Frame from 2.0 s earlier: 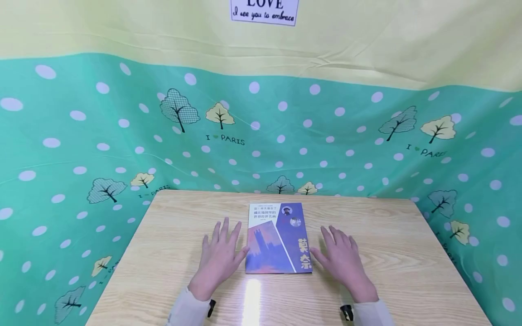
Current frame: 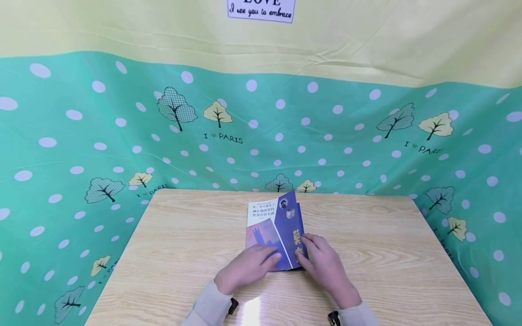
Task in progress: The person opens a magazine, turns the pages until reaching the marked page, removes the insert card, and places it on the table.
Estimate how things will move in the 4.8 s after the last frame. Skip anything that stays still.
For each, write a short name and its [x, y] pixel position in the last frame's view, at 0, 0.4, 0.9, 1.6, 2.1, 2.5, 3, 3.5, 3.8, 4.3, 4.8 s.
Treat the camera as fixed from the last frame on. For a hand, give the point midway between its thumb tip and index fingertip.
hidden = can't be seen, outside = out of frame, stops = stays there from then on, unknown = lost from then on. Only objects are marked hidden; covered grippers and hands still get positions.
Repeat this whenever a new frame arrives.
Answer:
illustrated magazine with purple cover: [275, 233] [275, 232] [274, 232] [263, 232] [250, 232] stops
left hand: [277, 254] [280, 247] [268, 255] [218, 245] [187, 245] [187, 244] [228, 248] [245, 254] stops
right hand: [297, 247] [287, 243] [284, 245] [293, 256] [288, 260] [288, 260] [287, 259] [286, 259] [288, 257] [291, 246] [286, 243]

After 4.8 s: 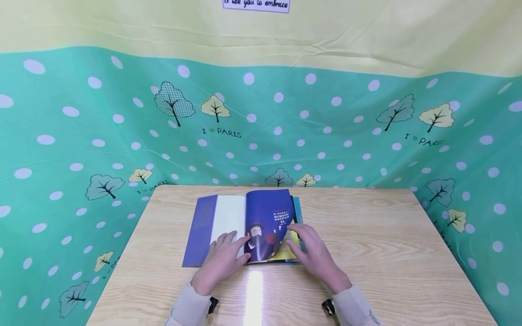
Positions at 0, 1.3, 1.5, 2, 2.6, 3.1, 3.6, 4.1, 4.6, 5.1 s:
left hand: [245, 248] [255, 233] [243, 231] [199, 238] [187, 233] [191, 234] [236, 242] [259, 251] stops
right hand: [286, 237] [271, 240] [272, 243] [276, 251] [278, 253] [278, 254] [280, 254] [285, 248] [291, 233] [283, 232]

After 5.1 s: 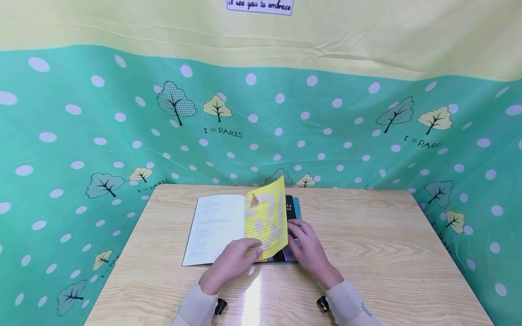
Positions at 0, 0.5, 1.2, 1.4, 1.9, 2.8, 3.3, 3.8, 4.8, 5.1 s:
left hand: [259, 249] [257, 241] [241, 240] [222, 242] [191, 249] [181, 243] [200, 236] [235, 232] [252, 236] [222, 237]
right hand: [283, 232] [271, 234] [272, 239] [272, 247] [271, 251] [280, 252] [289, 233] [282, 234] [274, 240] [280, 241]

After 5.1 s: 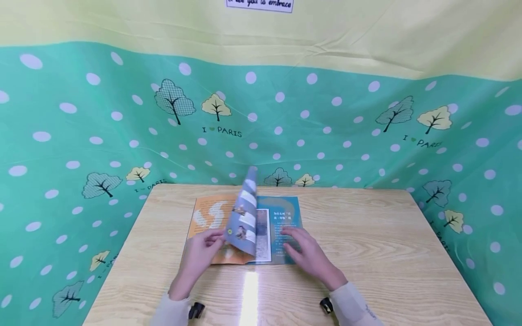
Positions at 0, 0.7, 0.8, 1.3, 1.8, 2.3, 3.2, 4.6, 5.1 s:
left hand: [221, 237] [179, 253] [177, 255] [173, 255] [178, 248] [206, 240] [259, 236] [200, 238] [179, 252]
right hand: [279, 241] [282, 252] [282, 253] [283, 254] [284, 255] [295, 241] [281, 239] [280, 252] [281, 256]

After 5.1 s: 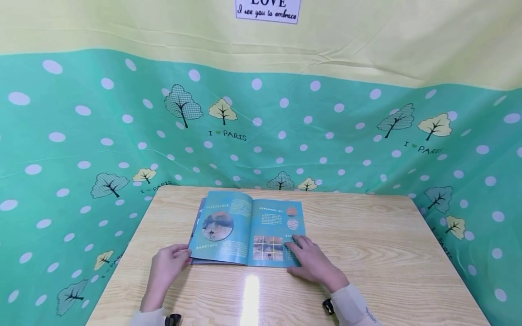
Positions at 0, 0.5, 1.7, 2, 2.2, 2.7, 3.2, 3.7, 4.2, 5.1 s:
left hand: [184, 251] [182, 253] [224, 236] [235, 234] [243, 234] [257, 236] [249, 238] [204, 244] [184, 250] [185, 254]
right hand: [283, 258] [284, 258] [292, 244] [287, 243] [281, 242] [272, 246] [270, 248] [280, 253] [283, 257] [292, 251]

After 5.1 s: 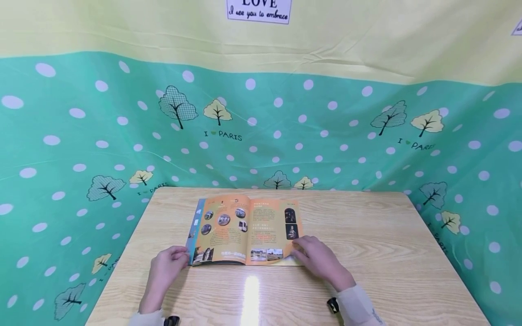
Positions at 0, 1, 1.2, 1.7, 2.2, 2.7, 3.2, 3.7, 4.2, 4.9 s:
left hand: [182, 254] [244, 236] [257, 234] [266, 235] [238, 237] [201, 244] [186, 250] [186, 252] [184, 249] [205, 238]
right hand: [289, 250] [287, 237] [283, 237] [275, 243] [278, 247] [281, 252] [282, 257] [284, 258] [289, 249] [290, 241]

